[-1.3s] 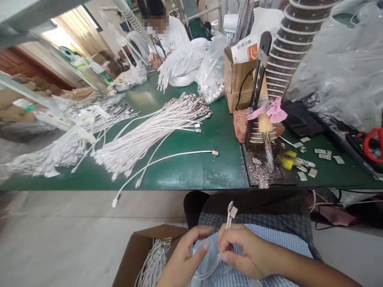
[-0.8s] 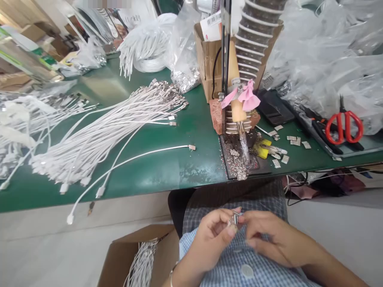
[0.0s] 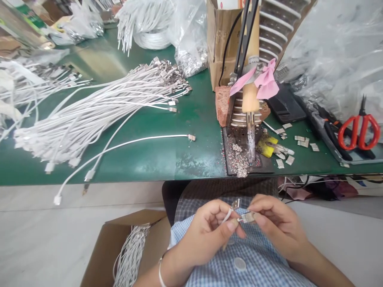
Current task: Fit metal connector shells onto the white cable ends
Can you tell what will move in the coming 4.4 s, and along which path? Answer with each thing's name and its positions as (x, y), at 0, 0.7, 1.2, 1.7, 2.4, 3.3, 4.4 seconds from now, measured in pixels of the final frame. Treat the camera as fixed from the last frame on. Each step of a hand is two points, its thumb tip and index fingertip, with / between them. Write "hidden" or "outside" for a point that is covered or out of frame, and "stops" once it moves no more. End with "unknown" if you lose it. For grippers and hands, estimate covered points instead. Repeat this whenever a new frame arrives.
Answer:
white cable: (227, 216) (233, 184) (236, 173) (236, 173) (237, 172) (236, 200) (228, 214)
metal USB connector: (248, 217) (251, 182) (255, 169) (256, 168) (256, 168) (256, 201) (256, 208)
left hand: (238, 222)/(234, 224) (246, 187)/(239, 190) (250, 173)/(240, 177) (252, 172)/(240, 176) (252, 172)/(240, 176) (250, 203)/(239, 206) (246, 213)/(251, 216)
right hand: (259, 214)/(251, 213) (260, 190)/(260, 192) (261, 180)/(261, 183) (261, 180)/(262, 184) (259, 179)/(260, 182) (270, 201)/(270, 206) (263, 203)/(259, 205)

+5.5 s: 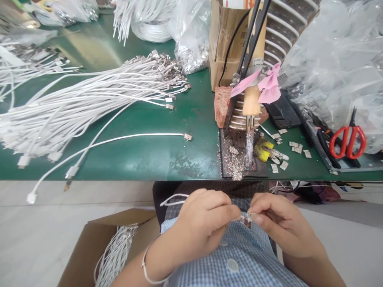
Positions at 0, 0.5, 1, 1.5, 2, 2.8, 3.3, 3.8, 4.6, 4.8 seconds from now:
white cable: (174, 199) (185, 189) (185, 189) (183, 196) (183, 189) (187, 192) (235, 191) (237, 181) stops
metal USB connector: (248, 217) (247, 214) (246, 208) (249, 192) (244, 202) (246, 201) (248, 185) (251, 173) stops
left hand: (226, 211)/(242, 216) (225, 211)/(239, 214) (224, 209)/(237, 208) (230, 197)/(238, 197) (233, 204)/(239, 204) (230, 202)/(238, 203) (231, 191)/(238, 194) (236, 180)/(240, 183) stops
right hand: (254, 214)/(251, 222) (251, 211)/(251, 219) (251, 206)/(248, 212) (261, 197)/(263, 201) (257, 207)/(241, 202) (255, 203)/(250, 199) (257, 193)/(259, 197) (258, 185)/(259, 189) stops

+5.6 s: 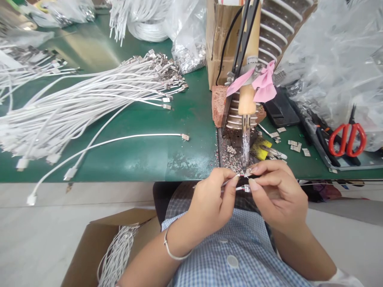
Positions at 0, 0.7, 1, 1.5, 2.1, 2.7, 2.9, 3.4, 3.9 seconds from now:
white cable: (226, 185) (226, 184) (225, 185) (225, 187) (225, 185) (224, 187) (224, 187) (224, 187) (217, 194)
metal USB connector: (249, 171) (249, 171) (249, 171) (245, 171) (249, 170) (249, 170) (249, 170) (250, 170) (265, 174)
left hand: (233, 182)/(236, 182) (233, 182)/(236, 182) (233, 182)/(236, 181) (234, 183)/(235, 182) (235, 181)/(236, 181) (236, 181)/(236, 182) (236, 181)/(236, 183) (237, 181)/(237, 183) (227, 189)/(228, 191)
right hand: (252, 183)/(252, 187) (251, 182)/(251, 185) (251, 183)/(251, 186) (250, 182)/(250, 187) (251, 181)/(251, 184) (253, 185)/(255, 190) (255, 185)/(255, 190) (256, 184)/(256, 189) (271, 187)/(275, 192)

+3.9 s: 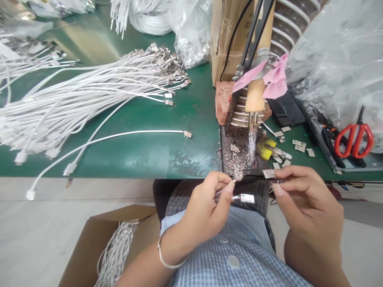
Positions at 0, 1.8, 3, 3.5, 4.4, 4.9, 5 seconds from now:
white cable: (220, 193) (208, 218) (206, 221) (203, 216) (204, 217) (204, 223) (204, 223)
red-handled scissors: (355, 138) (367, 137) (245, 239) (240, 230) stops
left hand: (230, 187)/(231, 189) (226, 214)/(224, 217) (225, 217)/(223, 224) (220, 210)/(217, 218) (218, 212)/(219, 214) (222, 219)/(220, 222) (222, 219)/(220, 222)
right hand: (275, 186)/(280, 192) (346, 139)/(366, 142) (234, 239)/(241, 236) (230, 231)/(237, 231) (231, 232)/(238, 227) (232, 245)/(236, 227) (231, 246)/(236, 228)

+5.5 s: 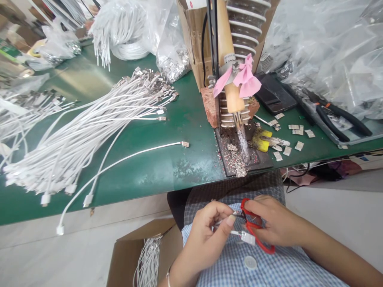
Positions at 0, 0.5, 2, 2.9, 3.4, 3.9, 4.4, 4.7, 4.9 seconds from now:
white cable: (218, 225) (218, 227) (222, 228) (223, 229) (225, 228) (223, 229) (222, 231) (222, 229) (221, 228)
red-handled scissors: (253, 224) (253, 226) (252, 221) (252, 220) (264, 238) (252, 220) (253, 224) (256, 225) (253, 222)
left hand: (232, 217)/(231, 221) (234, 218)/(235, 230) (238, 222)/(239, 235) (239, 223)/(239, 235) (241, 228)/(241, 231) (234, 221)/(239, 224) (232, 221)/(237, 220) (237, 221)/(241, 229) (234, 221)/(241, 225)
right hand: (249, 224)/(252, 223) (249, 227)/(253, 223) (245, 227)/(245, 217) (246, 219)/(246, 213) (252, 241)/(263, 239) (249, 217)/(254, 219) (251, 223)/(259, 227) (250, 226)/(262, 230) (246, 216)/(257, 222)

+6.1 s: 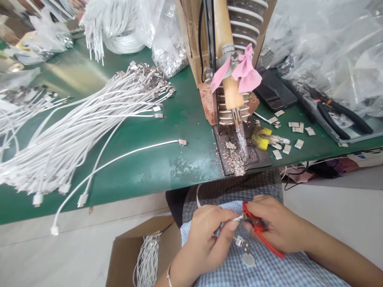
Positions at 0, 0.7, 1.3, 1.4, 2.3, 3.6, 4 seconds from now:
white cable: (221, 228) (184, 203) (183, 205) (184, 204) (221, 229) (223, 238) (220, 220)
red-handled scissors: (256, 226) (252, 218) (250, 222) (250, 221) (252, 219) (254, 225) (249, 230)
left hand: (235, 221)/(239, 224) (227, 216)/(235, 215) (226, 215)/(233, 213) (227, 215)/(233, 212) (235, 223)/(240, 234) (234, 229)/(242, 239) (228, 211)/(235, 214)
right hand: (246, 224)/(261, 229) (245, 218)/(255, 216) (241, 219)/(254, 222) (241, 218)/(251, 223) (257, 215)/(256, 222) (248, 217)/(255, 229) (231, 232)/(241, 234)

